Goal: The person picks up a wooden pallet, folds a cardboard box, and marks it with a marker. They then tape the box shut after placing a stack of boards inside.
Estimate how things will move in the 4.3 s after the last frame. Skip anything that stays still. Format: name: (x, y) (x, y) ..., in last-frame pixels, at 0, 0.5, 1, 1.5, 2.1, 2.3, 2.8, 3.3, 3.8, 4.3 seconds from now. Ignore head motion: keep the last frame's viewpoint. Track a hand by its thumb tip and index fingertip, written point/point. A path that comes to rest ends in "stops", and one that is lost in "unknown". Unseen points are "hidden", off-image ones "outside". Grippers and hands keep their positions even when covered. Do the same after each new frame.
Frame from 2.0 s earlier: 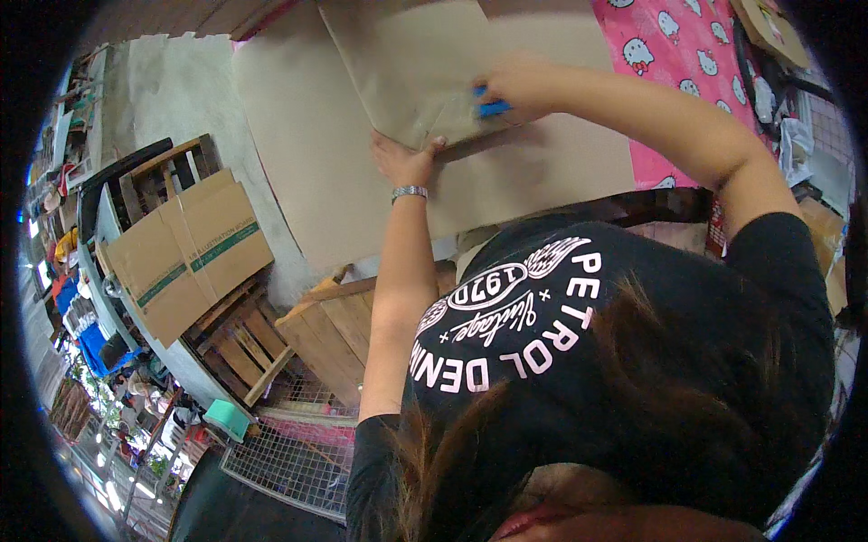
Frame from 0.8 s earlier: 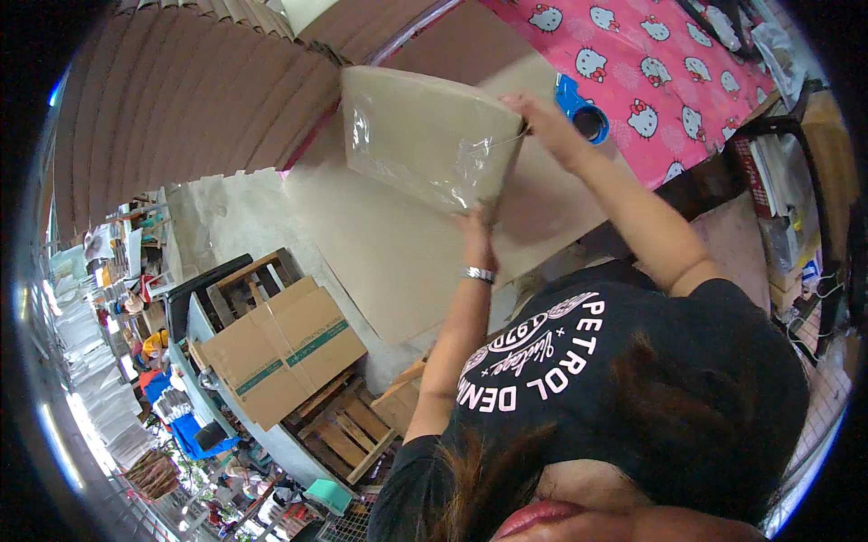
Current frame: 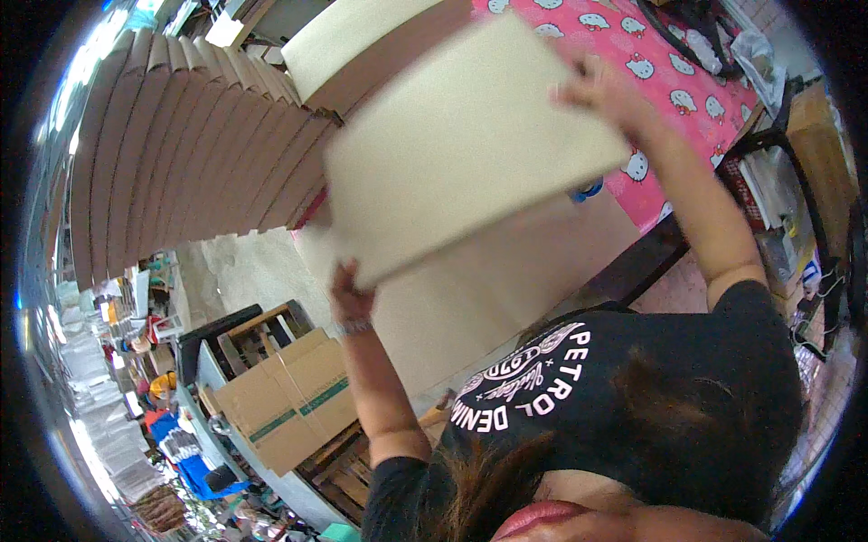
blue tape dispenser: (586, 191) (586, 191) (567, 160) (631, 124) stops
flat package wrapped in brown paper: (468, 149) (332, 68) (370, 1) (370, 1) (370, 1) (370, 1) (370, 1) (370, 1) hidden hidden
large brown paper sheet: (475, 278) (475, 278) (446, 237) (482, 211) (495, 219) (490, 213) (409, 321) (376, 382) (348, 366) (283, 378)
left hand: (335, 265)/(340, 254) (299, 169)/(301, 162) (410, 392)/(419, 385) (497, 296)/(492, 290) (473, 281)/(461, 282) (484, 288)/(480, 284) (434, 374)/(430, 371) (398, 419)/(398, 419) (357, 413)/(353, 411) (278, 421)/(272, 413)
right hand: (552, 100)/(539, 59) (379, 43)/(377, 15) (573, 198)/(558, 176) (593, 174)/(596, 166) (559, 193)/(570, 173) (565, 181)/(569, 160) (472, 255)/(478, 242) (413, 324)/(418, 315) (392, 344)/(393, 338) (334, 366)/(341, 364)

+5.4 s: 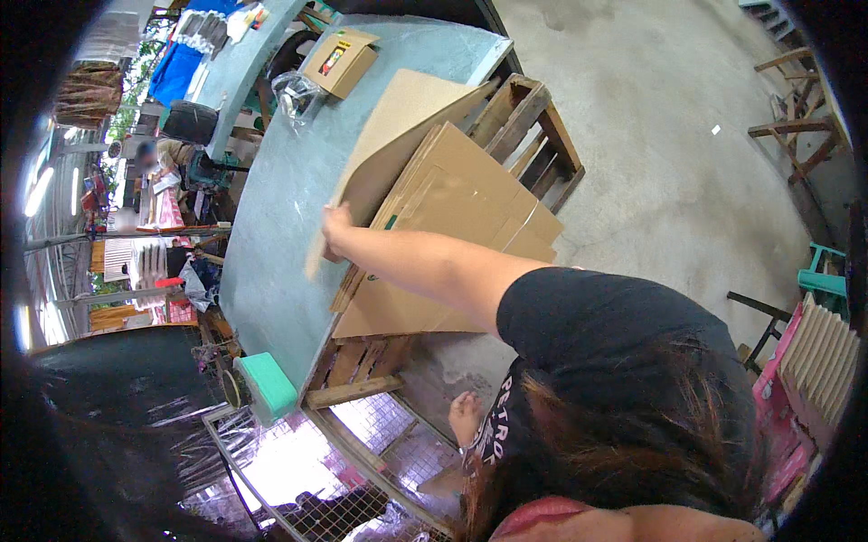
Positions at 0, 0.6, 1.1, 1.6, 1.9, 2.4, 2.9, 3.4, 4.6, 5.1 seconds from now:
large brown paper sheet: (387, 142) (384, 134) (395, 123) (376, 122) stops
bundle of flattened cardboard boxes: (448, 217) (448, 217) (448, 217) (448, 217) (447, 247) (445, 234) (532, 248) (519, 256) (665, 209) (675, 256)
left hand: (468, 396)/(466, 391) (435, 322)/(433, 318) (489, 348)/(487, 346) (411, 314)/(400, 307) (351, 250)/(330, 240) (393, 255)/(381, 243) (496, 344)/(502, 309) (510, 330)/(495, 291) (665, 260)/(674, 230) (714, 282)/(724, 253)
right hand: (328, 208)/(337, 208) (457, 89)/(448, 92) (454, 90)/(452, 99) (567, 222)/(569, 219) (681, 325)/(685, 320) (578, 396)/(577, 396) (574, 426)/(576, 424) (594, 461)/(591, 461) (728, 257)/(735, 233) (751, 274)/(752, 260)

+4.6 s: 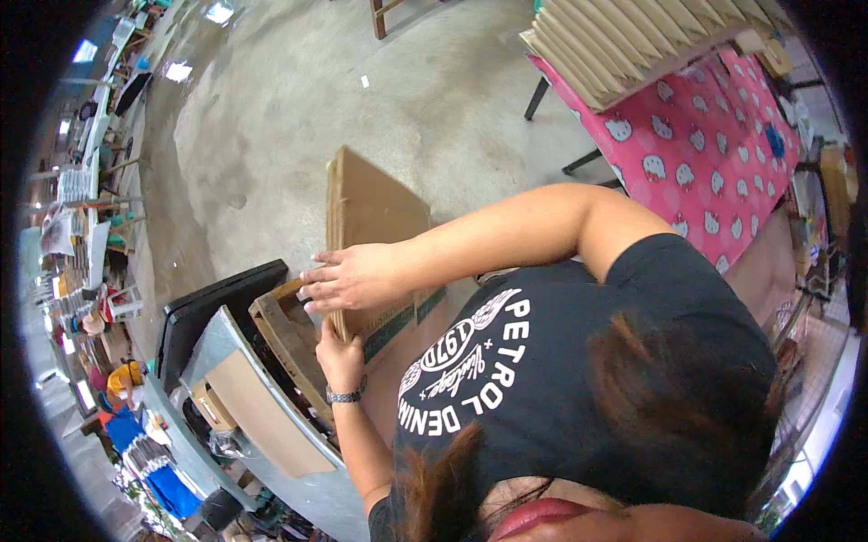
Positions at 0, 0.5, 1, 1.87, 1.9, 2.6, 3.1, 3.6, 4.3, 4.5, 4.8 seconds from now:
bundle of flattened cardboard boxes: (373, 237) (428, 213) (431, 217) (506, 446) (504, 451) (493, 464) (516, 476) (532, 467) (539, 465) (535, 458) (530, 452)
slatted wooden pallet: (289, 339) (289, 339) (289, 339) (289, 339) (289, 339) (379, 361) (402, 325) (393, 346) (426, 314) (442, 297) (434, 293)
left hand: (360, 335)/(339, 318) (413, 252)/(388, 230) (420, 278)/(390, 272) (511, 476)/(504, 484) (514, 482)/(508, 489) (524, 509)/(517, 515) (553, 526)/(546, 531) (558, 518)/(546, 523) (562, 513)/(555, 517) (561, 513)/(554, 515) (553, 507)/(546, 509)
right hand: (345, 301)/(316, 300) (427, 181)/(412, 176) (431, 197)/(415, 188) (495, 478)/(490, 478) (492, 484)/(487, 483) (360, 414)/(346, 412) (407, 391)/(408, 372) (422, 413)/(426, 396) (457, 363)/(460, 358) (473, 333)/(478, 333) (471, 340)/(478, 319)

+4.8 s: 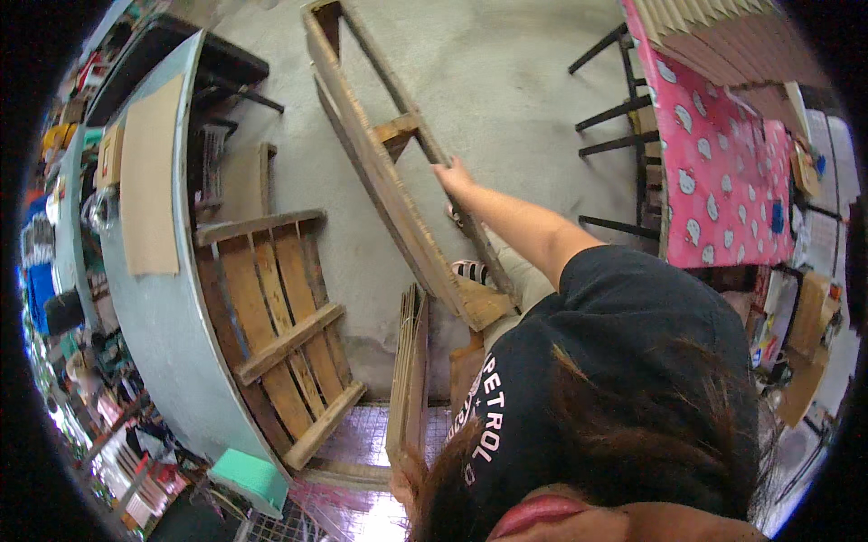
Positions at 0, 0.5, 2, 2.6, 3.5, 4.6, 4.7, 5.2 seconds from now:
bundle of flattened cardboard boxes: (408, 379) (406, 386) (440, 375) (345, 322) (289, 237) (276, 231) (280, 229) (260, 237)
slatted wooden pallet: (396, 156) (383, 153) (480, 131) (472, 123) (466, 137) (455, 156) (460, 157) (464, 141)
left hand: (411, 464)/(400, 463) (409, 466)/(397, 466) (447, 440)/(432, 442) (283, 377)/(270, 380) (239, 284)/(229, 286) (230, 252)/(217, 252) (230, 247)/(217, 246) (202, 256)/(194, 252)
right hand: (425, 172)/(442, 164) (394, 216)/(401, 180) (550, 157)/(560, 146) (548, 151)/(561, 151) (553, 158)/(566, 161) (464, 252)/(442, 263) (464, 252)/(443, 260) (464, 252)/(462, 260)

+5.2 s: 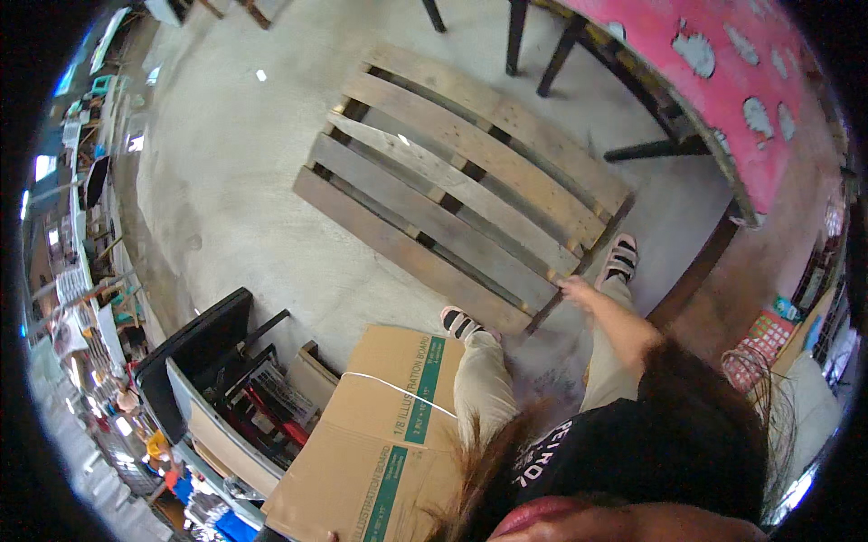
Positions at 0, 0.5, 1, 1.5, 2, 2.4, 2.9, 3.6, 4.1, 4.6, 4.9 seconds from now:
bundle of flattened cardboard boxes: (377, 434) (341, 454) (258, 421) (210, 352) (197, 316) (197, 308) (205, 320) (227, 339) (224, 332) (231, 341) (224, 323)
left hand: (347, 490)/(339, 487) (326, 497)/(309, 485) (254, 472)/(238, 461) (195, 397)/(184, 382) (175, 336)/(168, 326) (175, 333)/(169, 321) (171, 335)/(166, 327) (162, 322)/(162, 315) (166, 330)/(161, 319) (171, 337)/(165, 326) (168, 327)/(168, 320)
right hand: (557, 282)/(561, 285) (606, 308)/(613, 311) (486, 284)/(506, 284) (389, 266)/(408, 256) (393, 364)/(409, 366) (417, 369)/(429, 376) (435, 439)/(446, 438) (535, 462)/(540, 457) (508, 466)/(511, 463) (513, 453)/(521, 449) (519, 460)/(528, 454)

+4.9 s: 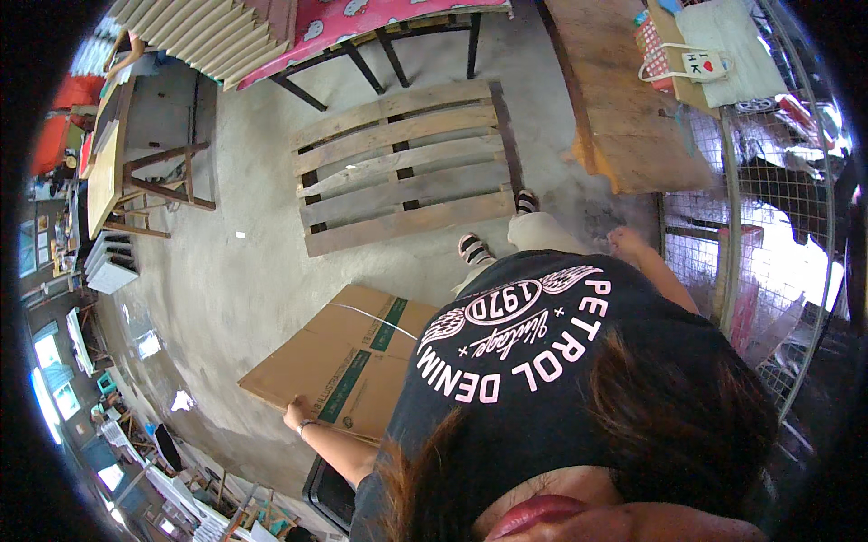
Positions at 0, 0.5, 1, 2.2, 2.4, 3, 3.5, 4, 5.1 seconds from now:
bundle of flattened cardboard boxes: (342, 362) (369, 338) (531, 125) (492, 408) (461, 418) (295, 262) outside outside (414, 23)
left hand: (299, 399)/(297, 396) (349, 388)/(329, 387) (562, 221)/(483, 174) (474, 446)/(447, 456) (432, 471)/(409, 477) outside (163, 195)/(143, 279) (310, 151)/(311, 160) (388, 63)/(399, 96)
right hand: (613, 249)/(613, 241) (599, 161)/(600, 158) (543, 60)/outside (478, 196)/(465, 190) (501, 212)/(493, 208) (470, 212)/(490, 241) outside outside (530, 36)/(530, 42)

